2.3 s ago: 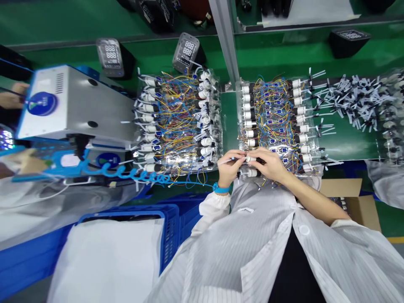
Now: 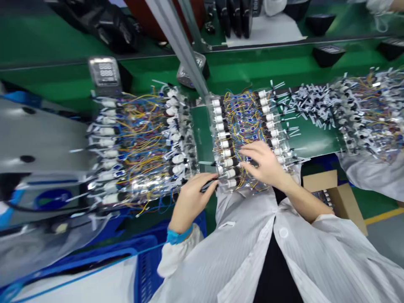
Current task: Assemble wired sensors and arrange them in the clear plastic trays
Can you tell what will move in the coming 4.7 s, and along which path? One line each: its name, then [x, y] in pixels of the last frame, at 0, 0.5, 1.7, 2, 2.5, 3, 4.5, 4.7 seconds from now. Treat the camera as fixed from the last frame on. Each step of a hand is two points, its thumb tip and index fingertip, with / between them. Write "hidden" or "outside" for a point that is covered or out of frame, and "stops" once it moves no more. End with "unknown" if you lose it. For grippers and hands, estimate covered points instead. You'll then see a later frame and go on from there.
black connector with white tubes: hidden [321, 120] [219, 148] [216, 153] [217, 155] [217, 156] stops
left hand: [217, 183]/[219, 176] [219, 178]/[223, 174] [220, 147]/[224, 146] [219, 151]/[221, 149] [222, 153]/[224, 150] [223, 154]/[226, 151] [225, 155]/[225, 154] [226, 155]/[225, 155]
right hand: [247, 160]/[245, 152] [318, 124]/[317, 124] [228, 154]/[222, 149] [227, 155]/[224, 148] [227, 155]/[220, 149] [227, 155]/[221, 149] [228, 157]/[221, 152] [229, 158]/[221, 154]

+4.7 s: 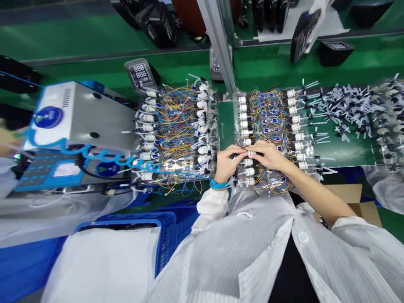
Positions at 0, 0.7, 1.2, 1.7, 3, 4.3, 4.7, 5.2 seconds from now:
black connector with white tubes: hidden hidden hidden hidden hidden [348, 134] [343, 115] [347, 117]
left hand: [247, 154]/[246, 153] [244, 153]/[242, 150] [247, 153]/[245, 152] [245, 153]/[248, 150] [247, 157]/[250, 157] [235, 153]/[237, 143] [243, 149]/[247, 143] [237, 149]/[241, 141]
right hand: [249, 156]/[243, 151] [249, 156]/[245, 150] [250, 156]/[245, 152] [250, 152]/[245, 149] [250, 156]/[247, 154] [344, 138]/[346, 136] [339, 119]/[342, 119] [342, 117]/[342, 117]

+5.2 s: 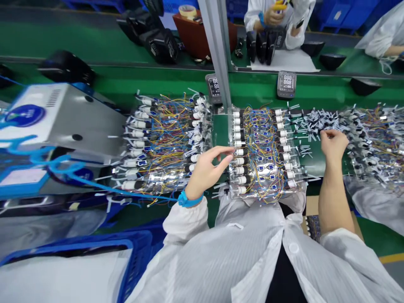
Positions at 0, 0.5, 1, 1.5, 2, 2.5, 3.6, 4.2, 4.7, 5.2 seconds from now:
black connector with white tubes: [324, 132] [236, 137] [230, 148] [228, 151] [229, 152] [230, 152] [230, 153] [229, 153] [230, 152] hidden
left hand: [233, 154]/[236, 148] [234, 133]/[240, 132] [235, 146]/[236, 145] [233, 148]/[232, 147] [234, 150]/[233, 150] [236, 150]/[236, 150] [236, 150]/[236, 148] [237, 150]/[238, 151] [233, 153]/[233, 150] [239, 153]/[238, 140]
right hand: [321, 132]/[320, 132] [239, 143]/[239, 148] [240, 152]/[237, 149] [238, 150]/[236, 145] [238, 151]/[236, 148] [238, 152]/[235, 148] [240, 152]/[237, 148] [240, 152]/[237, 148] [253, 151]/[250, 146] [322, 149]/[322, 152]

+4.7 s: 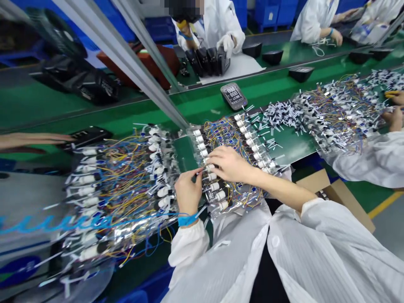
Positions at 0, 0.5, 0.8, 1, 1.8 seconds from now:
black connector with white tubes: hidden [286, 138] [214, 144] [196, 148] [195, 159]
left hand: [201, 173]/[202, 169] [194, 174]/[190, 162] [211, 169]/[207, 150] [200, 156]/[200, 146] [196, 161]/[197, 161]
right hand: [215, 165]/[212, 161] [284, 138]/[285, 140] [225, 145]/[228, 147] [197, 156]/[201, 158] [203, 162]/[200, 158]

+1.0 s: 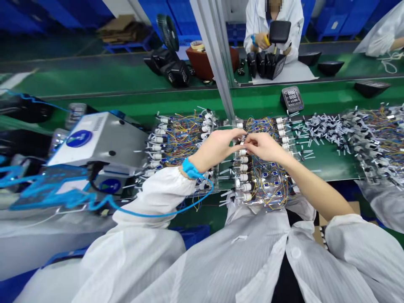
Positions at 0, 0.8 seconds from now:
black connector with white tubes: [244, 139] [234, 148]
left hand: [246, 147]/[248, 138] [235, 150]/[235, 150]
right hand: [243, 146]/[245, 149] [240, 153]/[238, 149]

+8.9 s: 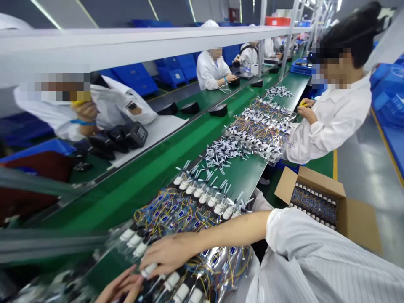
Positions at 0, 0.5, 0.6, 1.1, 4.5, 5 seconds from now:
white cylindrical wired sensor: [149, 269] [149, 269] [153, 260] [144, 270] [146, 276] [150, 274]
black connector with white tubes: hidden [127, 290] [133, 281] [123, 294] hidden hidden
right hand: [140, 284]/[140, 273] [146, 279]/[143, 268] [149, 271]/[140, 266] [155, 269]/[144, 256] [153, 276]/[150, 268] [152, 277]/[151, 269]

